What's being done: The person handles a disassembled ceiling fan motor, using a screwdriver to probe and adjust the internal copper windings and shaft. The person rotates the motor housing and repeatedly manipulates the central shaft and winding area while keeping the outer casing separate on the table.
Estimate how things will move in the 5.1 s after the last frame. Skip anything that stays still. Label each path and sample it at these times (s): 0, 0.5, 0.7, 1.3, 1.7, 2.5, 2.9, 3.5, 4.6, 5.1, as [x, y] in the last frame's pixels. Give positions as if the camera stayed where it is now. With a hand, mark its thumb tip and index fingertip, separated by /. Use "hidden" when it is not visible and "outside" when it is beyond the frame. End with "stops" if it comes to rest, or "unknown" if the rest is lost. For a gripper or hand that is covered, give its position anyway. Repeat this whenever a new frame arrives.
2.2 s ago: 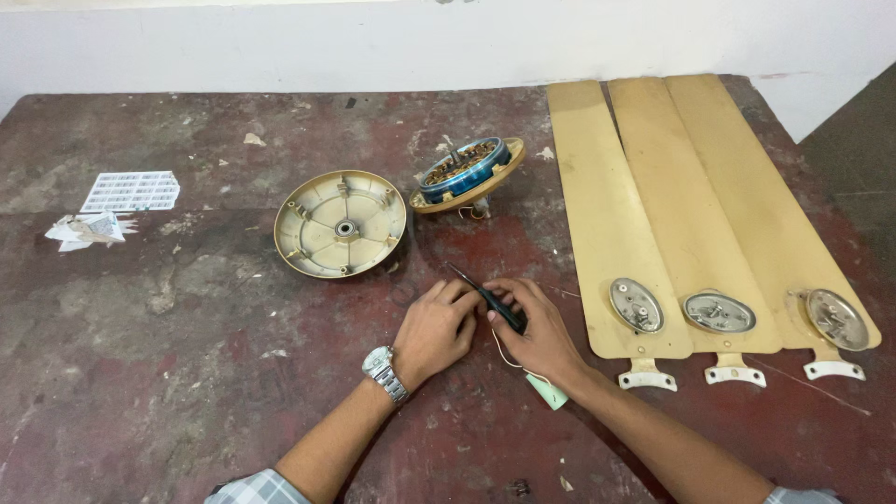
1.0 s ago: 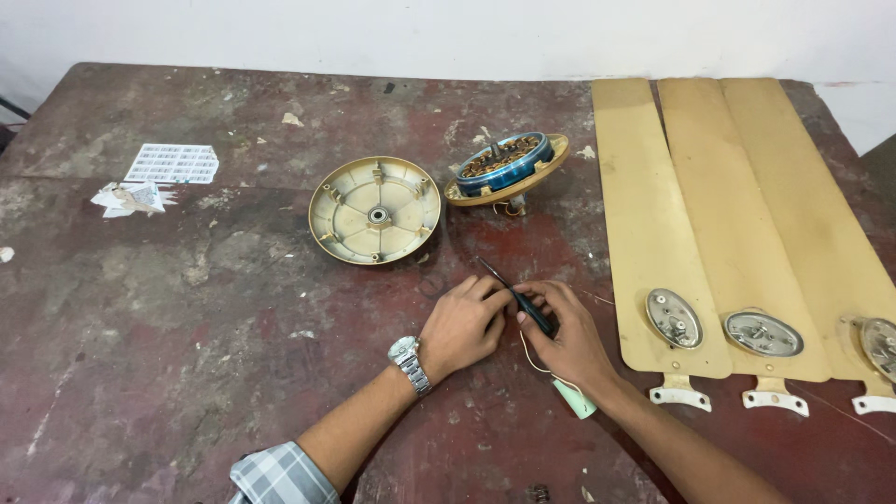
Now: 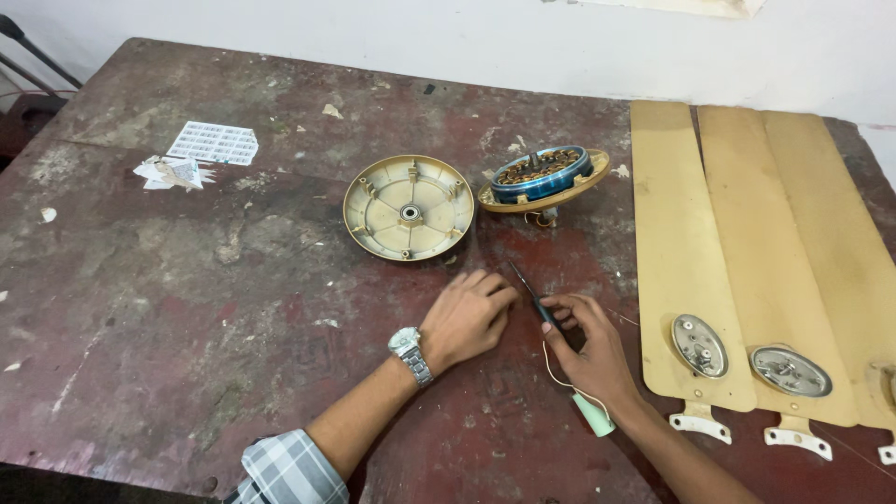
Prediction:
round fan motor cover: [409, 209] [410, 208] [410, 208] [416, 210] [508, 253] [535, 276] [526, 284] [532, 278] stops
left hand: [503, 311]/[514, 296] [371, 216]/[333, 184] [369, 223]/[339, 197] [354, 205]/[351, 188] [425, 230]/[438, 215] [450, 301]/[456, 289] [447, 312]/[460, 300] [458, 313]/[469, 288] [451, 311]/[469, 288] [470, 309]/[465, 302]
right hand: [545, 328]/[545, 301] [546, 325]/[545, 304] [546, 326]/[545, 305] [543, 317]/[539, 299] [551, 306]/[604, 250] [597, 298]/[632, 238] [558, 299]/[555, 265] [527, 314]/[527, 269] [534, 314]/[528, 274] [541, 311]/[536, 273]

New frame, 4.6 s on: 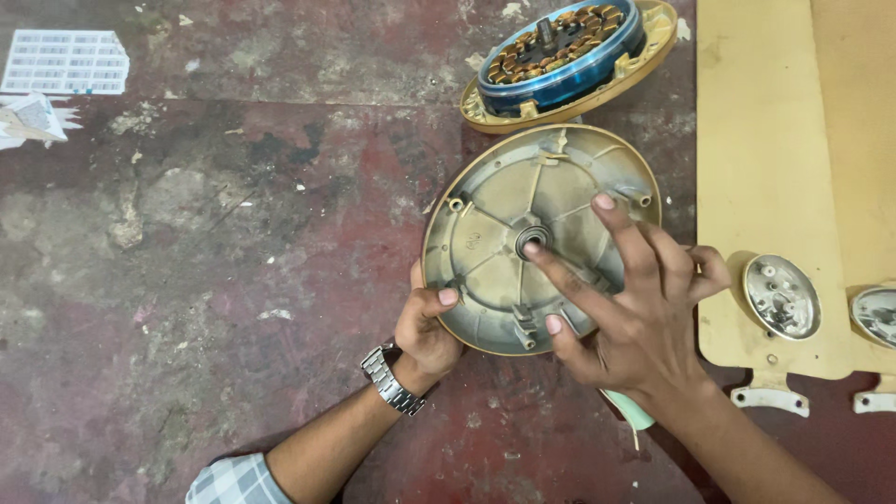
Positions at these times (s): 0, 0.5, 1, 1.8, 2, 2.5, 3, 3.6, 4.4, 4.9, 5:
round fan motor cover: [540, 239] [544, 244] [550, 250] [562, 250] [553, 267] [566, 255] [555, 242] [614, 291] [690, 220] [609, 262] [603, 265]
left hand: [441, 292]/[462, 256] [464, 293]/[455, 289] [462, 295]/[456, 273] [495, 358]/[491, 221] [504, 373]/[511, 226] [485, 359]/[485, 225] [436, 304]/[469, 238] [502, 283]/[493, 195] outside [464, 307]/[491, 294] [467, 309]/[494, 294]
right hand: [548, 315]/[539, 255] [558, 312]/[551, 257] [552, 318]/[544, 261] [574, 303]/[562, 258] [573, 289]/[548, 306] [629, 308]/[556, 251] [671, 276]/[545, 252] [638, 269]/[565, 251] [709, 240]/[652, 213] [621, 284]/[593, 282] [619, 283]/[590, 280]

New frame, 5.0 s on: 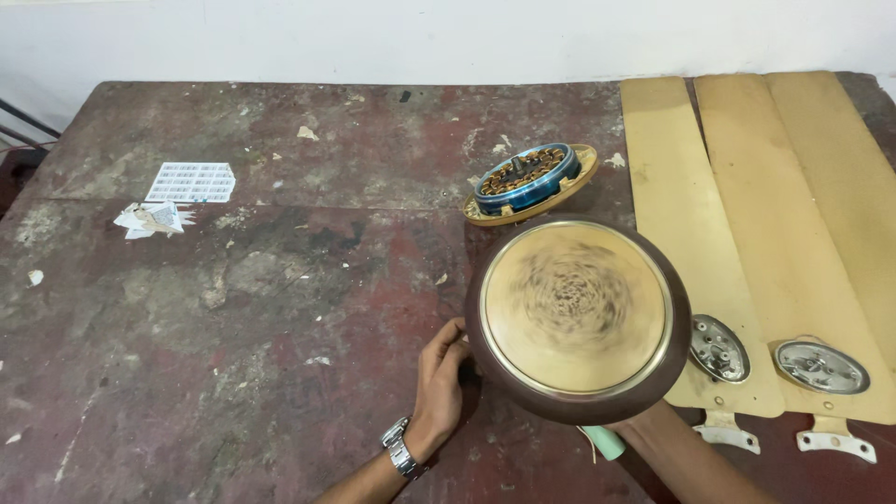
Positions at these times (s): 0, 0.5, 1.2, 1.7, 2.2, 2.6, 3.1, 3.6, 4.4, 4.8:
round fan motor cover: [577, 316] hidden hidden hidden hidden [557, 314] [553, 321] [471, 307] [381, 276] [383, 264]
left hand: [466, 338]/[487, 327] [466, 337]/[490, 326] [459, 335]/[483, 322] [452, 326]/[481, 309] [451, 325]/[475, 306] [446, 319]/[464, 302] [442, 313]/[443, 277] [457, 398]/[453, 308] [350, 315]/[372, 275] [352, 299]/[362, 288]

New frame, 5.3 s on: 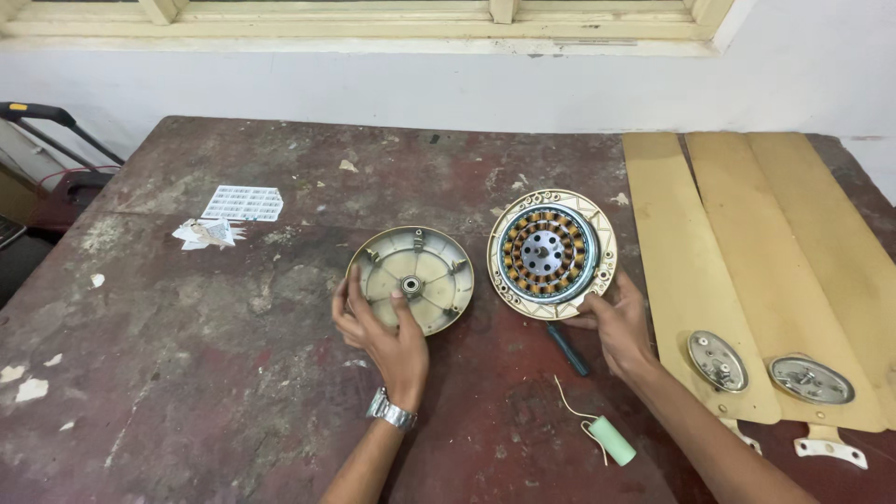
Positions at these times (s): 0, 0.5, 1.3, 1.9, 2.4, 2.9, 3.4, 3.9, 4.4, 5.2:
fan motor with copper windings: [550, 253] [541, 287] [538, 328] [502, 307] [499, 304] [500, 304] [499, 306] [481, 299] [472, 299] [474, 301]
dark-handled screwdriver: [564, 346] [564, 346] hidden hidden hidden hidden hidden [560, 267] [544, 247] [516, 256]
left hand: [397, 291]/[356, 267] [495, 337]/[463, 290] [484, 349]/[497, 310] [433, 308]/[457, 296] [431, 307]/[460, 298] [431, 307]/[460, 297] [428, 310]/[457, 306] [409, 308]/[439, 305] [404, 309]/[419, 303] [419, 317]/[423, 300]
right hand: [581, 297]/[589, 261] [591, 331]/[586, 293] [581, 341]/[574, 288] [566, 323]/[572, 280] [571, 327]/[547, 292] [573, 351]/[549, 327] [571, 349]/[551, 331] [591, 321]/[591, 307] [547, 345]/[544, 320] [525, 331]/[524, 315]

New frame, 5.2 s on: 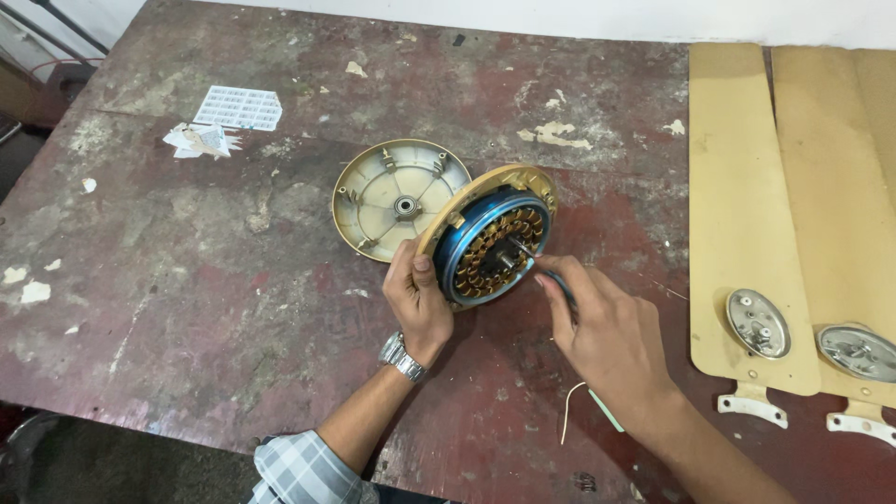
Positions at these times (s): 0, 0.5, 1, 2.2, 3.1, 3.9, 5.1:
fan motor with copper windings: [489, 239] [493, 241] [485, 236] [485, 231] [499, 233] [514, 253] [528, 259]
dark-handled screwdriver: [545, 273] [556, 274] [576, 286] [550, 263] [545, 250] [581, 294] [585, 262]
left hand: [422, 256]/[430, 233] [419, 258]/[429, 251] [399, 253]/[424, 232] [404, 253]/[421, 224] [433, 254]/[441, 253] [457, 274]/[468, 238] [458, 233]/[480, 216]
right hand: [545, 282]/[546, 263] [552, 280]/[556, 263] [566, 285]/[565, 267] [566, 293]/[566, 265] [565, 283]/[559, 255] [578, 307]/[578, 270] [520, 321]/[576, 200]

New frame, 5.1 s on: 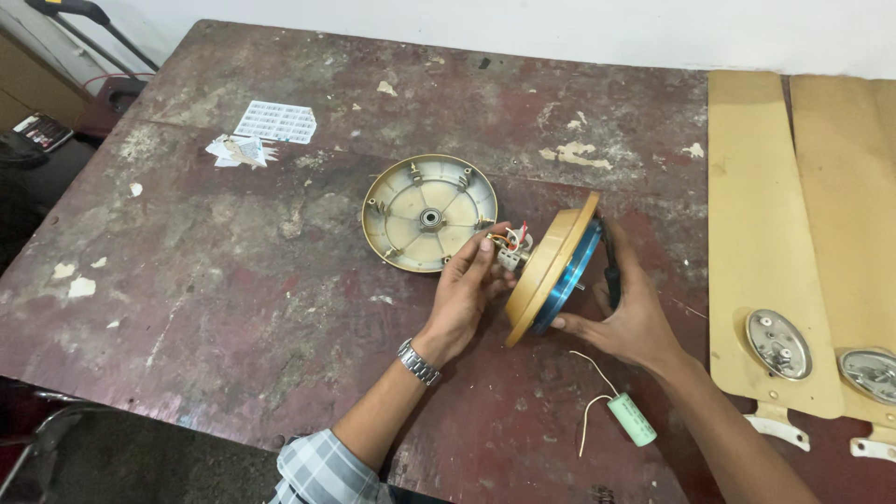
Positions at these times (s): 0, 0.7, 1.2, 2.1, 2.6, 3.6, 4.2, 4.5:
fan motor with copper windings: [556, 269] [549, 275] [544, 271] [509, 269] [560, 281] [543, 279] [542, 270] [551, 268]
dark-handled screwdriver: [612, 273] [609, 272] [603, 273] [595, 287] [608, 304] [585, 280] stops
left hand: [488, 243]/[508, 228] [489, 237]/[506, 247] [502, 258]/[509, 246] [474, 247]/[488, 244] [510, 291]/[532, 259] [506, 297]/[524, 267] [494, 302]/[452, 237] [549, 327]/[515, 246]
right hand: [548, 328]/[604, 214] [545, 332]/[599, 214] [543, 343]/[591, 210] [585, 290]/[586, 268] [601, 300]/[599, 280] [614, 307]/[596, 277] [602, 300]/[592, 274] [603, 298]/[596, 271]

